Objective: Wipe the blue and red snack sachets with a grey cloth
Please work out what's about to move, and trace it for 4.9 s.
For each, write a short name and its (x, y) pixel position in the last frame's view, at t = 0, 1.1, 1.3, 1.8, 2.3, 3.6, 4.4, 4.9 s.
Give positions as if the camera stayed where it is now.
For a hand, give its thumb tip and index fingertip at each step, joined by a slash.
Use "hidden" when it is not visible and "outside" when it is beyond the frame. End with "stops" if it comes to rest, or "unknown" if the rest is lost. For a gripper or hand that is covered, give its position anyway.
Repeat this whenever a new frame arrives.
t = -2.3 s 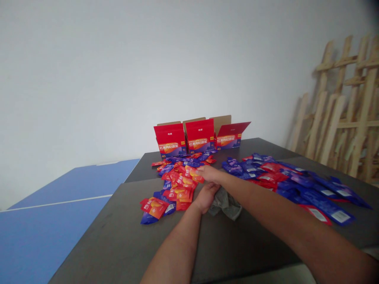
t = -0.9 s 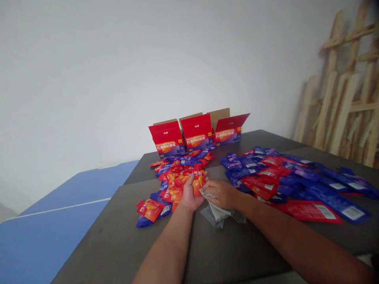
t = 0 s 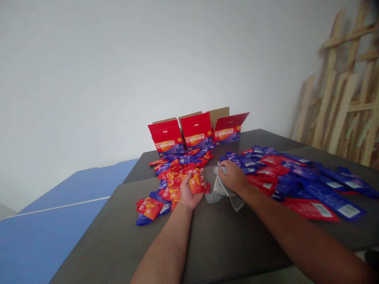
grey cloth: (224, 192) (221, 195) (224, 191) (213, 209) (221, 192) (221, 197) (216, 209) (219, 195)
red snack sachet: (196, 181) (206, 189) (203, 184) (205, 176) hidden (209, 187) (201, 180) (207, 191)
left hand: (193, 173)/(202, 170) (205, 176)/(216, 182) (199, 173)/(210, 177) (204, 175)/(214, 182) unknown
right hand: (219, 170)/(218, 167) (216, 171)/(214, 169) (218, 169)/(217, 168) (203, 194)/(199, 191) (218, 169)/(218, 168) (213, 175)/(212, 176) (203, 198)/(201, 197) (212, 176)/(211, 176)

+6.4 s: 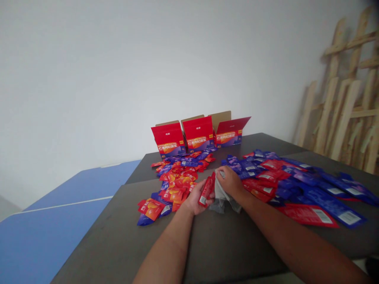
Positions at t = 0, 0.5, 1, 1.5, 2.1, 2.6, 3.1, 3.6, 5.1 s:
grey cloth: (223, 198) (212, 212) (218, 200) (213, 206) (213, 206) (213, 206) (213, 206) (213, 206) (224, 206)
red snack sachet: (207, 190) (205, 180) (207, 191) (202, 183) (236, 153) hidden hidden hidden hidden
red snack sachet: hidden hidden hidden hidden hidden hidden (197, 188) hidden (208, 183)
left hand: (207, 180)/(214, 184) (203, 178)/(211, 180) (209, 181)/(212, 187) (202, 177)/(204, 176) (203, 176)/(207, 176) (207, 178)/(210, 177) (224, 194)/(227, 190) (222, 193)/(226, 189) (208, 180)/(210, 179)
right hand: (218, 172)/(217, 172) (204, 194)/(203, 194) (217, 175)/(215, 175) (208, 191)/(201, 181) (241, 156)/(236, 152) (262, 160)/(265, 161) (200, 188)/(199, 180) unknown

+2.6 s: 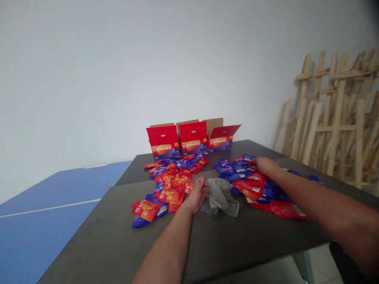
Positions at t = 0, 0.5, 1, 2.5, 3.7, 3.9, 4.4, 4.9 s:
grey cloth: (220, 196) (220, 196) (220, 196) (224, 201) (222, 207) (223, 203) (230, 191) (221, 203)
red snack sachet: hidden (191, 189) hidden (203, 184) (199, 184) (204, 189) stops
left hand: (203, 179)/(205, 179) (218, 194)/(221, 191) (217, 193)/(219, 189) (203, 181)/(205, 180) (198, 177)/(209, 182) (204, 181)/(215, 187) (203, 182)/(211, 185) (201, 179)/(214, 187)
right hand: (250, 163)/(252, 165) (194, 189)/(194, 182) unknown

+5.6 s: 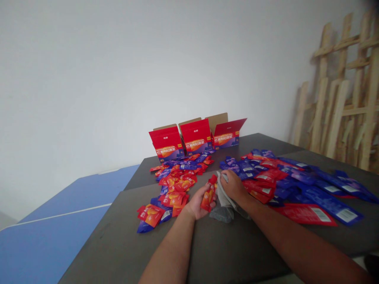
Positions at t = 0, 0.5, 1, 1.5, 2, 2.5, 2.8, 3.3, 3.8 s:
grey cloth: (224, 201) (219, 212) (226, 213) (226, 205) (222, 200) (220, 207) (223, 200) (219, 214) (221, 207)
red snack sachet: (209, 194) (197, 187) (207, 189) (209, 195) (202, 189) (210, 194) (211, 197) (204, 187) (211, 201)
left hand: (209, 185)/(215, 186) (198, 181)/(198, 179) (211, 190)/(207, 176) (212, 199)/(212, 182) (203, 184)/(208, 179) (209, 183)/(222, 186) (214, 187)/(219, 180) (201, 179)/(212, 182) (213, 185)/(223, 183)
right hand: (221, 176)/(219, 176) (210, 195)/(208, 193) (212, 195)/(210, 194) (217, 183)/(215, 182) (218, 182)/(215, 180) (212, 186)/(210, 185) (219, 178)/(217, 177) (207, 198)/(206, 197) (215, 181)/(214, 180)

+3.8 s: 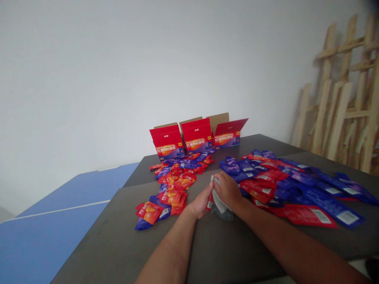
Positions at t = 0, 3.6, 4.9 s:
red snack sachet: (210, 200) (232, 159) (232, 159)
red snack sachet: hidden (177, 181) (201, 179)
left hand: (213, 184)/(222, 182) (215, 188)/(219, 183) (204, 178)/(204, 176)
right hand: (215, 180)/(213, 180) (186, 188)/(179, 177) (213, 180)/(213, 179)

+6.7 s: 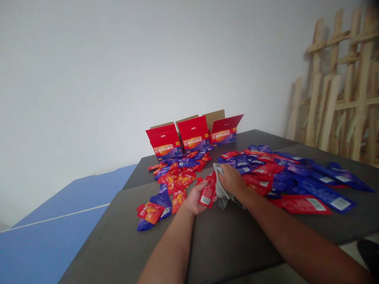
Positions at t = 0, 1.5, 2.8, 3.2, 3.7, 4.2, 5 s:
grey cloth: (223, 192) (199, 209) (215, 196) (221, 189) (210, 203) (223, 183) (221, 188)
red snack sachet: (207, 192) (205, 177) (207, 189) (206, 186) (208, 174) (206, 185) (207, 196)
left hand: (208, 182)/(214, 181) (204, 175)/(211, 176) (210, 180)/(212, 176) (205, 180)/(208, 174) (199, 175)/(215, 178) (205, 181)/(208, 173) (212, 183)/(217, 178)
right hand: (220, 172)/(219, 170) (200, 195)/(197, 191) (210, 177)/(211, 177) (219, 167)/(219, 169) (203, 187)/(204, 186) (220, 167)/(220, 167) (214, 170)/(215, 171)

